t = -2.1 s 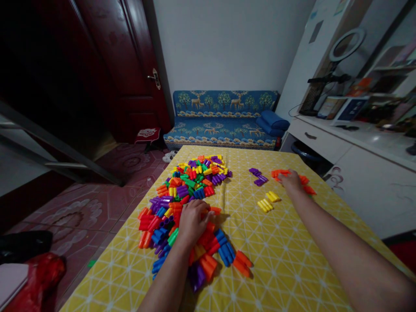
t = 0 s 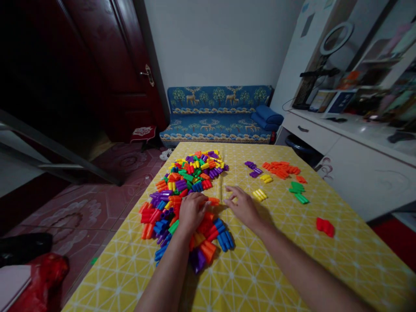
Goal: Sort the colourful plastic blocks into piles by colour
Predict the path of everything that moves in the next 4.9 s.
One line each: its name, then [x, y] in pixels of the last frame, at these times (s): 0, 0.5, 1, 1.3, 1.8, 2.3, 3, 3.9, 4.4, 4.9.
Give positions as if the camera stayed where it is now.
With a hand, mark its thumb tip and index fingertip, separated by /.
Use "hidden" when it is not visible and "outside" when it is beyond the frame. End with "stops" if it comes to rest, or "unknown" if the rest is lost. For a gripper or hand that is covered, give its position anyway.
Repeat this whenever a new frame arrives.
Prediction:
orange block: [214, 201] [237, 195] hidden hidden hidden hidden hidden hidden hidden hidden
yellow block: hidden hidden hidden [202, 199] [215, 214] [212, 201] [256, 187] hidden hidden hidden
purple block: hidden hidden hidden hidden [224, 208] [231, 210] [232, 208] [231, 209] [234, 200] [239, 164]
left hand: [210, 202]/[210, 201] [210, 202]/[210, 202] [203, 201]/[210, 198] [203, 198]/[208, 193] [220, 204]/[219, 198] [217, 203]/[214, 193] [212, 201]/[214, 195] [210, 202]/[216, 197] stops
right hand: [227, 199]/[225, 188] [238, 196]/[237, 194] [262, 186]/[264, 180] [233, 210]/[229, 202] [223, 216]/[225, 202] [232, 211]/[232, 205] [254, 192]/[256, 184] [233, 206]/[231, 199] [234, 204]/[230, 204] [229, 202]/[225, 192]

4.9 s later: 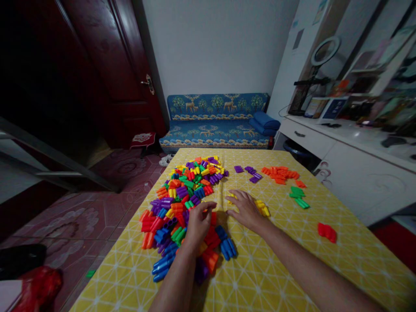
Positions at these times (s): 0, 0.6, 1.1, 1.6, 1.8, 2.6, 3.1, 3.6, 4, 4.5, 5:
blue block: [229, 249] [227, 248] [232, 216] [228, 221] [224, 219] [231, 231] [237, 241] stops
red block: hidden hidden [224, 207] [223, 207] [212, 203] [233, 214] [242, 212] [237, 212] [236, 213] [230, 220] [223, 229]
red block: hidden hidden hidden hidden hidden hidden hidden hidden [210, 201] [219, 208] [216, 206]
green block: hidden hidden hidden hidden hidden hidden hidden hidden [218, 198] [230, 213] [224, 223]
left hand: [211, 209]/[217, 205] [185, 188]/[191, 189] [220, 199]/[219, 194] [230, 209]/[223, 199] [218, 204]/[215, 200] [236, 217]/[229, 203] [225, 213]/[229, 208] [204, 217]/[205, 202] [217, 205]/[214, 195] [226, 213]/[223, 206] [209, 204]/[218, 201]
right hand: [231, 208]/[226, 198] [223, 264]/[217, 230] [228, 215]/[229, 211] [231, 213]/[228, 220] [229, 215]/[228, 222] [234, 214]/[231, 207] [241, 211]/[241, 207] [236, 212]/[236, 208] [234, 213]/[235, 205] [229, 218]/[228, 210] [222, 229]/[222, 210]

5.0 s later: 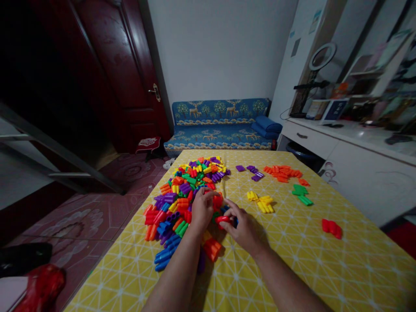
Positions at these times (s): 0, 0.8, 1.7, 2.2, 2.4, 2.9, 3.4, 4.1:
red block: [224, 221] [233, 211] [230, 217] [232, 209] [239, 204] [238, 207] [323, 217] [332, 225]
red block: [217, 200] [215, 198] [223, 204] [224, 199] [226, 201] [222, 204] hidden hidden
green block: [224, 213] [214, 228] stops
orange block: hidden [222, 193] [236, 205] hidden hidden hidden hidden hidden
left hand: [211, 198]/[219, 196] [219, 201]/[222, 198] [221, 201]/[223, 199] [220, 197]/[220, 193] [225, 199]/[223, 197] [232, 205]/[229, 203] [225, 196]/[222, 195] [200, 183]/[218, 182]
right hand: [224, 222]/[223, 203] [233, 209]/[234, 201] [231, 213]/[232, 203] [232, 208]/[233, 198] [240, 205]/[238, 201] [232, 209]/[235, 196] [314, 211]/[315, 206] [274, 212]/[267, 201]

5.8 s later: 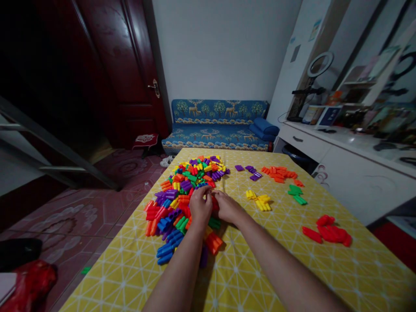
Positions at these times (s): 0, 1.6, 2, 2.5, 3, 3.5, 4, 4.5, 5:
blue block: [233, 214] [233, 214] [233, 214] [233, 214] [232, 216] [229, 205] [236, 211] [238, 215] [235, 216]
orange block: hidden [222, 192] [226, 193] [261, 184] hidden hidden hidden hidden hidden
left hand: [210, 193]/[214, 188] [220, 194]/[220, 188] [224, 193]/[221, 188] [234, 206]/[232, 199] [238, 228]/[240, 213] [229, 201]/[233, 201] [239, 209]/[237, 201] [239, 211]/[235, 213] [204, 180]/[205, 179]
right hand: [213, 209]/[210, 198] [274, 165]/[280, 161] [226, 195]/[225, 187] [258, 185]/[261, 185] [251, 199]/[252, 187] [236, 224]/[234, 212] [241, 213]/[239, 211] [238, 215]/[238, 220] [234, 217]/[236, 222]

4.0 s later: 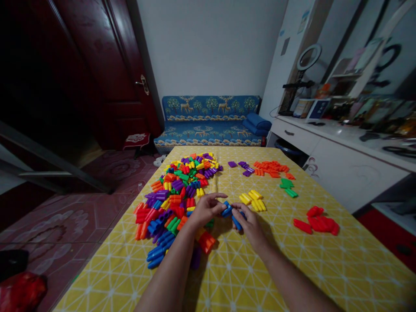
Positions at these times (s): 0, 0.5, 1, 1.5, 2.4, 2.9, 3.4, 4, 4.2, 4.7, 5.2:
green block: [208, 222] [208, 222] [208, 222] [208, 222] [205, 188] hidden hidden hidden hidden hidden hidden
blue block: hidden hidden hidden hidden hidden [200, 183] [200, 183] [200, 183] [200, 183] [199, 183] [216, 175]
left hand: [230, 206]/[229, 198] [231, 208]/[228, 210] [194, 179]/[195, 178] [192, 277]/[200, 222] [210, 196]/[214, 189] [223, 201]/[224, 197] [222, 198]/[219, 195] [226, 200]/[225, 201] [215, 194]/[216, 193] [210, 199]/[213, 198] [215, 201]/[219, 199]
right hand: [233, 209]/[231, 208] [229, 212]/[231, 217] [226, 214]/[228, 219] [226, 215]/[228, 218] [227, 212]/[228, 216] [231, 211]/[229, 205] [227, 212]/[226, 197] [230, 210]/[228, 199] [230, 209]/[226, 202] [206, 187]/[196, 177] [214, 180]/[214, 173]

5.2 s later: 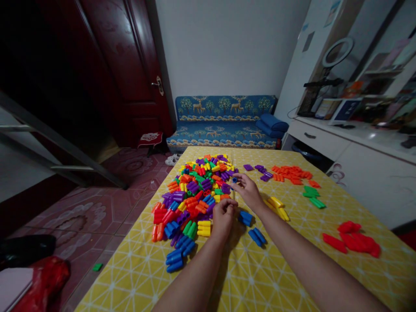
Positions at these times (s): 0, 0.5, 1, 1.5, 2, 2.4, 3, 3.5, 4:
blue block: [257, 237] [257, 237] [261, 217] [248, 219] [246, 231] stops
blue block: [245, 218] [243, 212] [235, 202] [235, 202] [237, 205] [245, 208] [239, 205] stops
blue block: [235, 179] [271, 220] [252, 208] [243, 210] [244, 211] stops
left hand: [233, 207]/[237, 205] [245, 218]/[247, 205] [233, 199]/[234, 196] [240, 206]/[237, 196] [241, 211]/[241, 196] [250, 217]/[252, 199] [240, 208]/[241, 197] stops
right hand: [232, 184]/[231, 177] [260, 215]/[257, 211] [247, 215]/[247, 203] [241, 216]/[240, 200] [244, 212]/[243, 203] [248, 210]/[249, 200] [249, 211]/[249, 202] stops

